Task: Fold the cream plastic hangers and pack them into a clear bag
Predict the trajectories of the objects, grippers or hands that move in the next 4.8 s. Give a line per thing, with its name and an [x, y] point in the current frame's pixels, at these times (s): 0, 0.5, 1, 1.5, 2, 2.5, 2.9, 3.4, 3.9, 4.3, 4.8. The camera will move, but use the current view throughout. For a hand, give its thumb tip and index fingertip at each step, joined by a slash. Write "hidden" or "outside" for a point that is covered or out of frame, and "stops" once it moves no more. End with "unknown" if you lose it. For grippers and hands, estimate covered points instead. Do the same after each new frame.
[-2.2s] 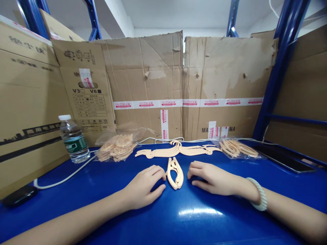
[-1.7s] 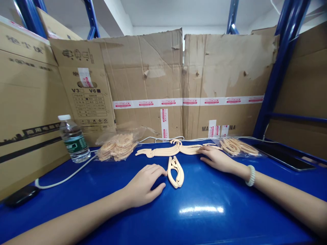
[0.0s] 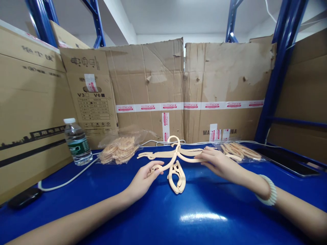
cream plastic folding hanger: [177, 154] [176, 153] [178, 163] [179, 182] [180, 177] [183, 177] [183, 181] [184, 182] [198, 172] [201, 179] [194, 177]
left hand: [163, 169]/[165, 164] [164, 166]/[163, 161] [159, 163]/[155, 154] [168, 171]/[166, 169] [169, 180]/[170, 169] [173, 192]/[179, 172] [176, 195]/[180, 172] [175, 199]/[181, 172] [177, 215]/[188, 186] [177, 219]/[187, 193] [177, 216]/[184, 192]
right hand: [201, 160]/[196, 161] [206, 154]/[204, 153] [202, 158]/[197, 154] [190, 177]/[183, 171] [191, 175]/[181, 159] [187, 173]/[181, 163] [187, 177]/[180, 169] [188, 175]/[179, 170] [199, 166]/[193, 147] [199, 179]/[193, 164] [195, 189]/[186, 175]

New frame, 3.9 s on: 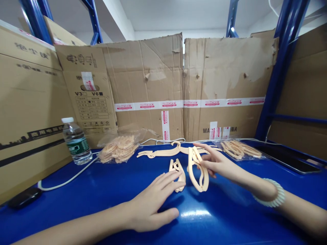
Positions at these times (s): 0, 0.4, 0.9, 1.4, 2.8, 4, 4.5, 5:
cream plastic folding hanger: [198, 170] [201, 178] [193, 175] [189, 173] stops
cream plastic folding hanger: [178, 150] [178, 150] [178, 150] [178, 150] [179, 150] [180, 150] [187, 137] [183, 144]
left hand: [177, 213]/[188, 184] [177, 218]/[187, 191] [176, 215]/[184, 190] [176, 216]/[184, 189] [169, 195]/[177, 184] [154, 183]/[161, 186] [159, 173]/[161, 169] [159, 163]/[152, 149]
right hand: [199, 164]/[193, 145] [199, 177]/[193, 162] [195, 188]/[186, 174] [189, 182]/[182, 171] [200, 157]/[194, 156] [200, 156]/[197, 157] [209, 145]/[210, 145] [207, 151]/[205, 151]

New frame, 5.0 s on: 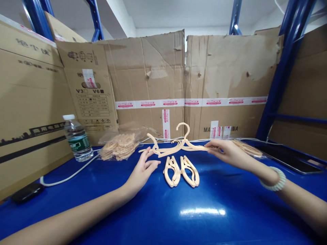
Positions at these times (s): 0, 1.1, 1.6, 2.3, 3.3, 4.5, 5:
cream plastic folding hanger: [184, 143] [180, 149] [179, 145] [179, 175] [182, 183] stops
left hand: [159, 161]/[152, 147] [159, 160]/[161, 160] [160, 159]/[161, 158] [168, 171]/[167, 169] [177, 181]/[174, 163] [176, 179]/[168, 180] [174, 178]/[172, 180]
right hand: [208, 150]/[205, 150] [210, 151]/[206, 153] [205, 150]/[200, 144] [190, 171]/[185, 169] [182, 186]/[183, 184] [184, 178]/[174, 175] [185, 177]/[175, 173]

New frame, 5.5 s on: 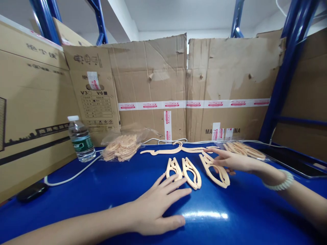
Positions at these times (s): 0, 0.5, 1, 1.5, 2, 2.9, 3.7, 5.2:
cream plastic folding hanger: [174, 171] [171, 170] [167, 169] [165, 167] stops
cream plastic folding hanger: [192, 174] [189, 173] [183, 171] [181, 169] stops
cream plastic folding hanger: [215, 171] [206, 173] [198, 170] [194, 167] stops
left hand: [184, 227]/[194, 191] [183, 224]/[191, 187] [180, 218]/[187, 184] [176, 200]/[180, 174] [158, 176]/[162, 165] [157, 175]/[161, 164] stops
right hand: [208, 163]/[202, 152] [206, 183]/[197, 160] [197, 184]/[187, 166] [194, 175]/[188, 157] [205, 167]/[201, 166] [205, 168]/[201, 165] [205, 167]/[200, 164] [205, 152]/[207, 153]

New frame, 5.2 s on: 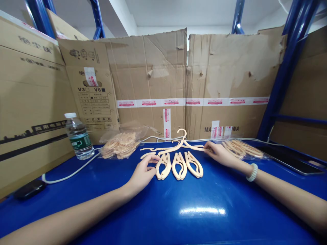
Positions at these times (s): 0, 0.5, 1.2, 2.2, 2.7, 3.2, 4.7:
cream plastic folding hanger: [182, 144] [189, 133] [183, 144] [174, 147] [177, 148] [177, 149] [178, 182]
left hand: [155, 171]/[160, 161] [155, 167]/[158, 157] [158, 156]/[155, 150] [160, 160]/[158, 155] [160, 159]/[160, 154] [161, 160]/[160, 152] [170, 169]/[163, 159]
right hand: [204, 150]/[206, 151] [210, 142]/[209, 142] [207, 149]/[208, 151] [205, 154]/[199, 154] [209, 152]/[200, 152] [203, 154]/[199, 148] [189, 179]/[180, 176]

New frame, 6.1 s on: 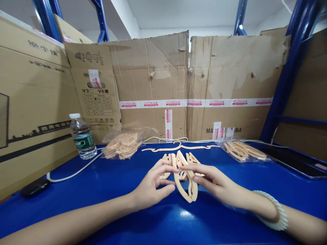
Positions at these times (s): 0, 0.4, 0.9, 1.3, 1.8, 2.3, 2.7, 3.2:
cream plastic folding hanger: [185, 179] [186, 176] [211, 164] [211, 166] [209, 165] [207, 167] stops
left hand: [176, 187]/[181, 174] [174, 188]/[182, 170] [169, 177]/[175, 165] [167, 181]/[176, 170] [165, 177]/[174, 169] [162, 176]/[171, 168] [154, 180]/[165, 166] [155, 171]/[159, 161]
right hand: [193, 177]/[180, 169] [194, 176]/[180, 167] [205, 157]/[201, 155] [215, 181]/[201, 157] [211, 184]/[197, 158] [213, 184]/[197, 162] [211, 183]/[196, 162] [208, 171]/[198, 157]

